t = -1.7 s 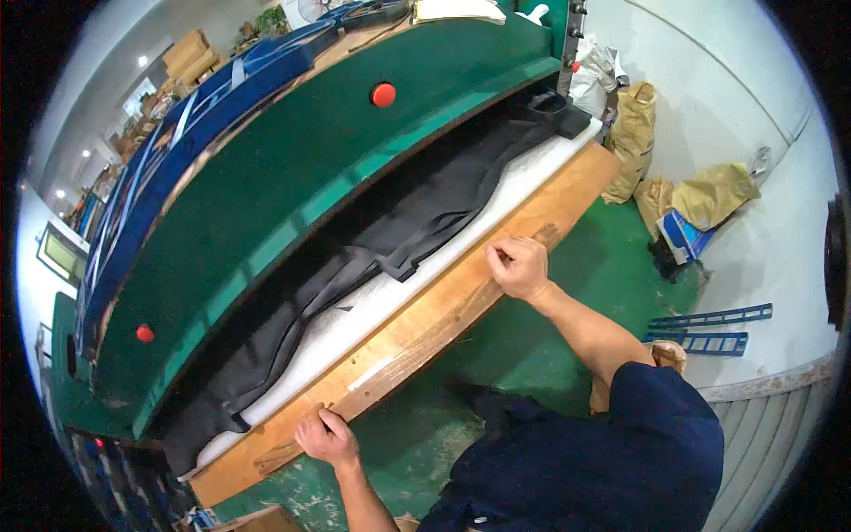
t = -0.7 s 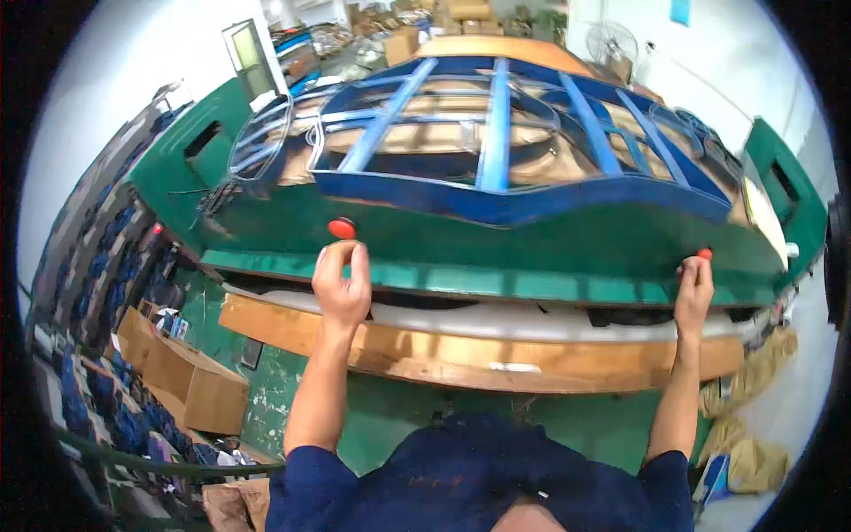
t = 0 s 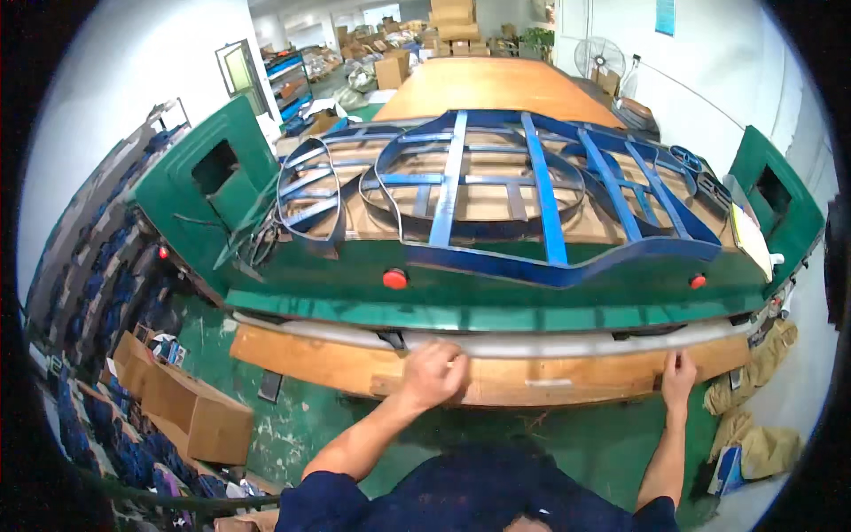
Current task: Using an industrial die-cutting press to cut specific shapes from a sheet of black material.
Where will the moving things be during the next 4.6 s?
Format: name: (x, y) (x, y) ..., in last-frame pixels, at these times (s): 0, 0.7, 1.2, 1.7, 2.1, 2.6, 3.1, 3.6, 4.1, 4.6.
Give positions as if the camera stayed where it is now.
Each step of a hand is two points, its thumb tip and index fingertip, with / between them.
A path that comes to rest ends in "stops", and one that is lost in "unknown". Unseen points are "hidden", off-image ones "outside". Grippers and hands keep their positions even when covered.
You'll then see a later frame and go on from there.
wooden sliding tray with white cutting board: (545, 372) (575, 373) (587, 371) (599, 387) (612, 421) (669, 413) stops
black material sheet: hidden hidden (619, 332) (629, 315) (663, 329) (743, 296) stops
small rounded cutting die: hidden hidden hidden (746, 311) (741, 316) (741, 324) (739, 329) (747, 321) (768, 307) (759, 284)
left hand: (462, 356)/(459, 357) (594, 391)/(586, 376) (577, 375)/(559, 371) (579, 394)/(569, 385) (590, 440)/(577, 429) (745, 361)/(748, 326) (742, 363)/(738, 322) (745, 360)/(746, 310) (754, 334)/(772, 294) (752, 290)/(762, 255)
right hand: (672, 350)/(670, 360) (670, 370)/(670, 371) (649, 363)/(646, 365) (654, 382)/(653, 381) (722, 377)/(721, 361) (743, 340)/(745, 332) (740, 339)/(740, 328) (748, 336)/(753, 326) (774, 309)/(777, 298) (763, 295)/(767, 287)

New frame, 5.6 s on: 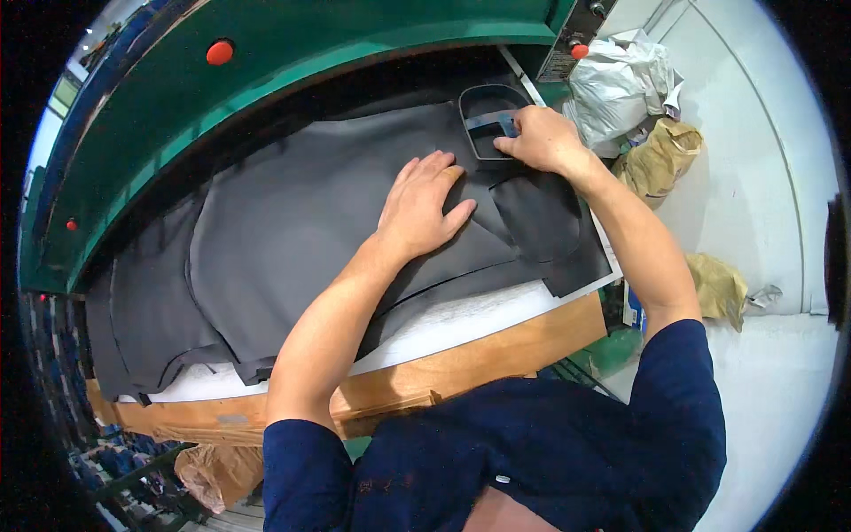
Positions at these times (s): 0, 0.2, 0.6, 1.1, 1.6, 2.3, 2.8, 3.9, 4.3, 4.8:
small rounded cutting die: (493, 122) (496, 125) (492, 123) (610, 92) (591, 99) (491, 128) (495, 128) (507, 130) stops
left hand: (468, 205)/(456, 167) (467, 205)/(456, 168) (464, 205)/(455, 168) (557, 225)/(543, 162) (560, 222)/(547, 162) (471, 202)/(465, 166) (476, 202)/(469, 159) (465, 204)/(471, 154) (431, 238)/(425, 187) (226, 413)/(216, 401)
right hand: (500, 143)/(522, 133) (502, 146)/(523, 137) (498, 139)/(523, 136) (611, 107)/(615, 123) (590, 116)/(600, 137) (495, 146)/(521, 144) (501, 144)/(524, 142) (541, 136)/(540, 137) (568, 168)/(566, 161) (394, 397)/(400, 396)

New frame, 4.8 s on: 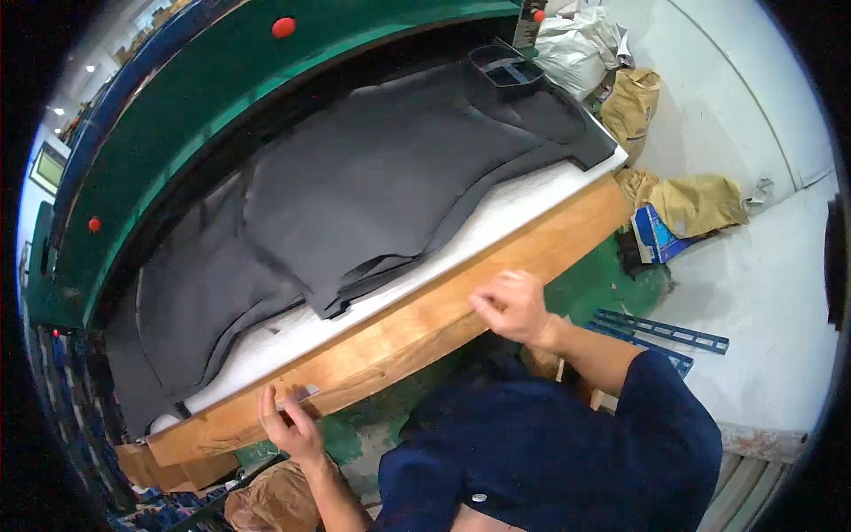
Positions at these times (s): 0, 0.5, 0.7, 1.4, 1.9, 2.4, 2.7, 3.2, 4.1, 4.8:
wooden sliding tray with white cutting board: (326, 370) (323, 368) (326, 369) (313, 385) (302, 402) (302, 402) (302, 402) (302, 402) (311, 410) (323, 414)
black material sheet: (326, 199) (329, 199) (332, 198) (294, 262) (257, 330) (257, 330) (257, 330) (257, 330) (266, 292) (264, 297)
left hand: (286, 399)/(273, 387) (295, 402)/(291, 392) (299, 400)/(295, 391) (317, 411)/(316, 408) (168, 397)/(163, 397) (142, 363)/(141, 368) unknown
right hand: (478, 303)/(483, 300) (494, 285)/(495, 286) (496, 279)/(497, 280) (499, 251)/(502, 250) (386, 94)/(392, 94) (383, 72)/(403, 82) (401, 168)/(413, 174) (474, 255)/(478, 262) (422, 331)/(432, 331) (452, 328)/(460, 328)

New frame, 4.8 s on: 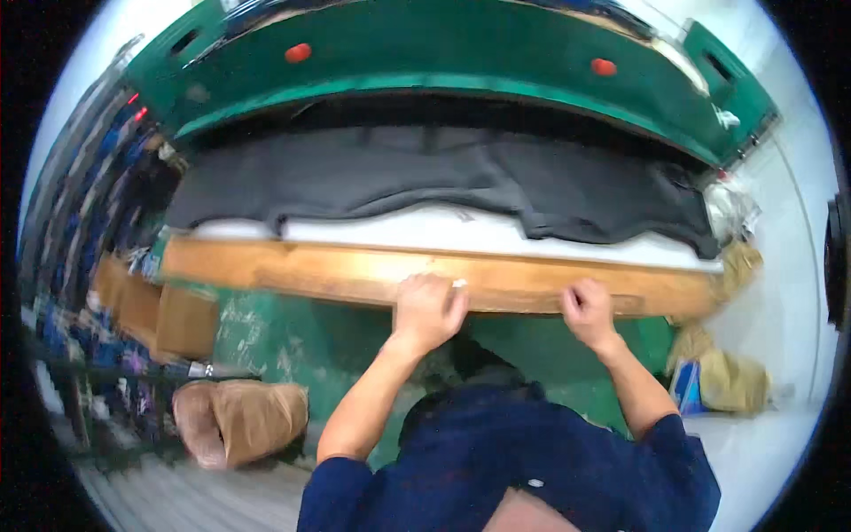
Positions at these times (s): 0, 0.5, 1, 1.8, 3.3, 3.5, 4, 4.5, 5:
wooden sliding tray with white cutting board: (445, 269) (436, 310) stops
black material sheet: (439, 170) (398, 166) stops
small rounded cutting die: hidden (710, 172) (698, 183) (695, 180) outside outside outside hidden hidden
long leaf-shaped cutting die with three blue crossbars: (201, 59) (201, 59) (201, 59) (201, 59) (201, 59) (201, 59) (201, 59) (198, 47) (197, 37)
left hand: (461, 293)/(449, 291) (474, 290)/(472, 275) (680, 207)/(680, 172) (678, 214)/(663, 189) (535, 120)/(540, 74) (419, 182)/(414, 144) (293, 238)/(279, 218) (206, 243)/(196, 234) (212, 250)/(205, 240)
right hand: (565, 290)/(568, 295) (653, 236)/(651, 232) (679, 189)/(680, 184) (675, 187)/(680, 175) (630, 32)/(633, 23) (628, 12)/(632, 6) outside outside (249, 5)/outside

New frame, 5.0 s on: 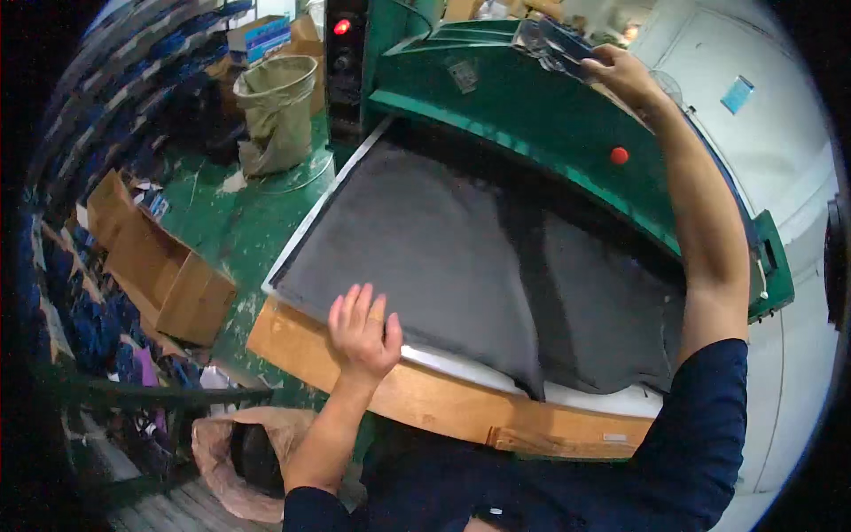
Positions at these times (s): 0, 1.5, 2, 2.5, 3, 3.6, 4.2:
long leaf-shaped cutting die with three blue crossbars: (561, 47) (446, 270) (455, 265) (468, 259) (437, 289) (421, 284) (427, 290)
left hand: (392, 315)/(383, 296) (347, 300)/(337, 274) (349, 298)/(338, 273) (332, 301)/(312, 268) (344, 299)/(321, 266) (317, 267)/(297, 241) (321, 258)/(306, 236)
right hand: (587, 61)/(595, 52) (495, 305)/(483, 289) (476, 267)/(471, 258) (451, 254)/(479, 260) (428, 276)/(442, 287) (567, 320)/(568, 303) (526, 352)/(539, 329)

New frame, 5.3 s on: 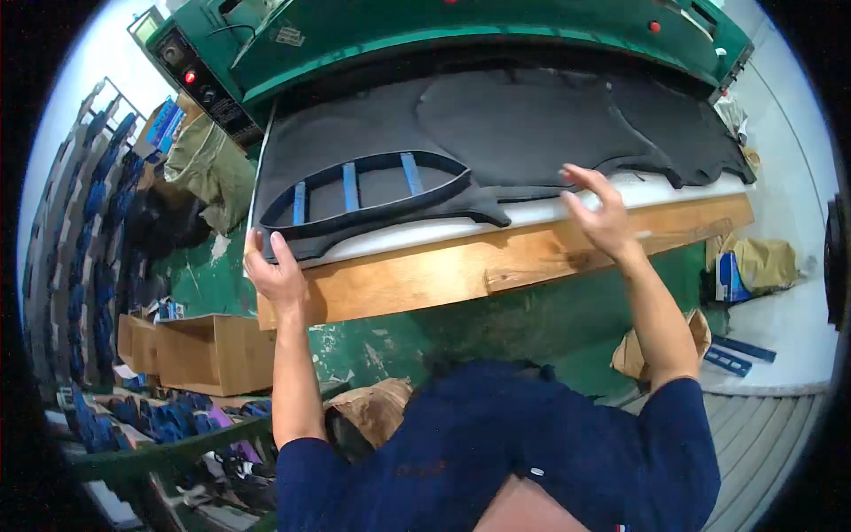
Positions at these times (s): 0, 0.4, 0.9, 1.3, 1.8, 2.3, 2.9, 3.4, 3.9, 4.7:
wooden sliding tray with white cutting board: (638, 222) (619, 226) (620, 238) (604, 199) (561, 125) (553, 114) (554, 127) (554, 127) (557, 122) (550, 100)
black material sheet: (525, 126) (522, 133) (511, 146) (512, 119) (518, 82) (518, 68) (526, 64) hidden hidden (503, 57)
long leaf-shaped cutting die with three blue crossbars: (352, 190) (344, 189) (346, 194) (352, 142) (352, 90) hidden hidden hidden hidden hidden
left hand: (277, 236)/(254, 230) (510, 256)/(503, 247) (508, 274)/(505, 258) (490, 218)/(489, 203) (478, 122)/(472, 134) (470, 111)/(465, 121) (451, 13)/(447, 20) (454, 23)/(451, 29) (484, 92)/(479, 99) (506, 88)/(498, 97)
right hand: (569, 197)/(569, 168) (689, 237)/(691, 230) (696, 247)/(689, 240) (685, 209)/(677, 203) (635, 129)/(633, 128) (622, 117)/(621, 116) (658, 44)/(654, 49) (656, 47)/(654, 54) (622, 96)/(621, 96) (592, 93)/(592, 96)

